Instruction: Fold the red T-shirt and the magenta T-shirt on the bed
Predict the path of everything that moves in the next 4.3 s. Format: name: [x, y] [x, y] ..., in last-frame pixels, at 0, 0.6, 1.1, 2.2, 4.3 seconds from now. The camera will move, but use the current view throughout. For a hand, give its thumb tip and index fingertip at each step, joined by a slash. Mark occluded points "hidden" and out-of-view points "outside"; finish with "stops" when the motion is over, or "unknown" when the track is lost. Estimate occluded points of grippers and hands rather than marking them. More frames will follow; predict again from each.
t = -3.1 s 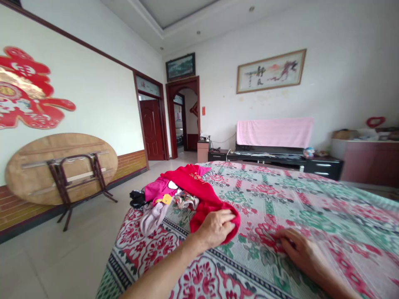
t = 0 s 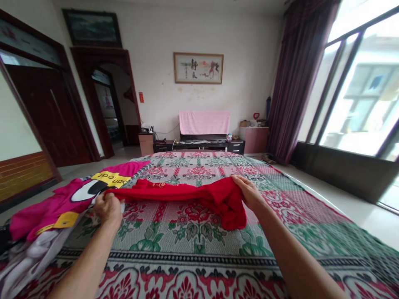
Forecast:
red T-shirt: [184, 194] [187, 201] [176, 207] [168, 201] [192, 192]
left hand: [113, 194]/[111, 188] [187, 213]/[188, 211] [150, 193]/[155, 193] [144, 195]/[148, 194] [98, 175]/[97, 174]
right hand: [233, 179]/[230, 180] [202, 198]/[198, 196] [214, 194]/[214, 198] [171, 233]/[174, 235] [241, 168]/[240, 168]

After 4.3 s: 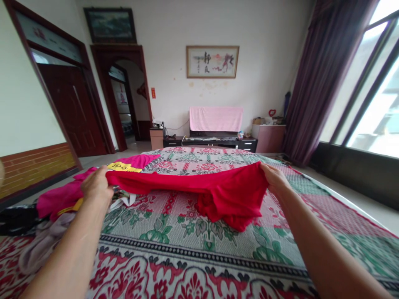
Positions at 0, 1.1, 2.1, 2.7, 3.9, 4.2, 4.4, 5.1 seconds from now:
red T-shirt: [203, 188] [214, 191] [203, 198] [207, 194] [198, 169] [206, 176] [206, 190] [207, 200]
left hand: [112, 164]/[112, 163] [185, 176]/[186, 175] [183, 176]/[183, 175] [187, 201]/[188, 178] unknown
right hand: [257, 165]/[256, 165] [248, 159]/[245, 159] [219, 186]/[214, 174] [227, 173]/[226, 174] [263, 148]/[263, 138] [281, 141]/[287, 121] [244, 166]/[238, 151] [240, 205]/[235, 200]

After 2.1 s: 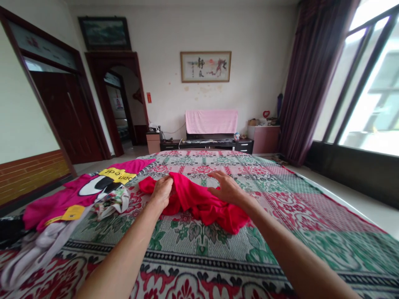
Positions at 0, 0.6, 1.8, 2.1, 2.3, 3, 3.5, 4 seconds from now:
red T-shirt: [196, 201] [200, 197] [189, 172] [196, 179] [199, 193] [201, 203] [201, 195] [201, 188]
left hand: [176, 180]/[176, 179] [180, 204]/[182, 181] unknown
right hand: [212, 189]/[207, 177] [219, 175]/[219, 176] [250, 149]/[249, 140] [262, 142]/[266, 123] [235, 167]/[229, 153] [234, 206]/[229, 201] [232, 184]/[232, 187] [217, 190]/[216, 191]

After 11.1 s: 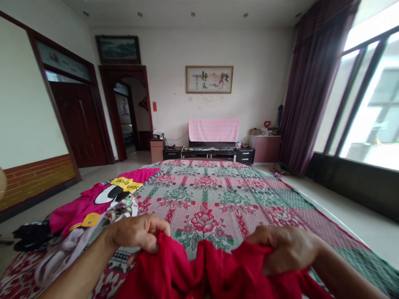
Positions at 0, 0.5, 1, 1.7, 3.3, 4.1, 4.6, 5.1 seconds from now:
red T-shirt: [209, 272] [205, 145] [206, 188] [212, 201] [202, 156] [208, 190] [209, 197] [208, 199]
left hand: [160, 249]/[165, 247] [163, 145]/[162, 139] [154, 194]/[156, 194] [147, 212]/[149, 214] [152, 145]/[150, 144] [158, 202]/[163, 200] [149, 205]/[152, 203] [149, 215]/[154, 212]
right hand: [259, 267]/[253, 268] [248, 135]/[245, 132] [255, 201]/[253, 198] [274, 231]/[278, 233] unknown

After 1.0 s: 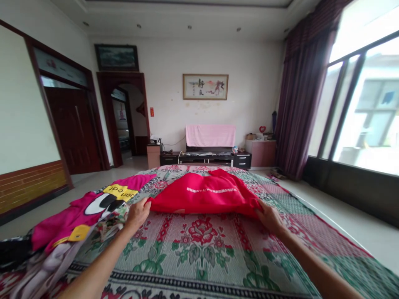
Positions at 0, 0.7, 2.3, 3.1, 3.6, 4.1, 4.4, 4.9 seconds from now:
red T-shirt: [204, 194] [210, 208] [199, 161] [206, 196] [207, 203] [207, 205] stops
left hand: [150, 201]/[152, 202] [142, 221]/[145, 223] [148, 150]/[147, 149] [154, 210]/[159, 207] [144, 214]/[147, 211] [144, 225]/[149, 221] [141, 225]/[149, 218] [141, 215]/[145, 207]
right hand: [254, 207]/[252, 204] [275, 238]/[279, 241] unknown

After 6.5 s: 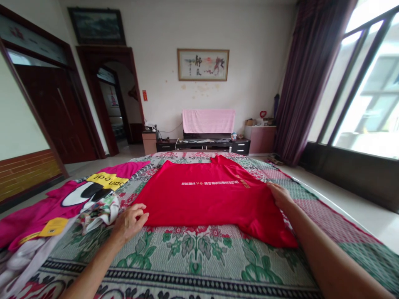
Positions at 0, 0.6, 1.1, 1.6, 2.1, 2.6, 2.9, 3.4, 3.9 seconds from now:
small white floral garment: [100, 211] [100, 211] [100, 211] [100, 211] [100, 211] [100, 211] [100, 211] [95, 204] [92, 216]
left hand: [148, 213]/[143, 222] [145, 217]/[147, 218] [129, 208]/[135, 206] [132, 220]/[139, 217] [125, 227]/[134, 225] [126, 226]/[134, 222] [119, 219]/[129, 210] [98, 219]/[106, 216] [132, 221]/[137, 216]

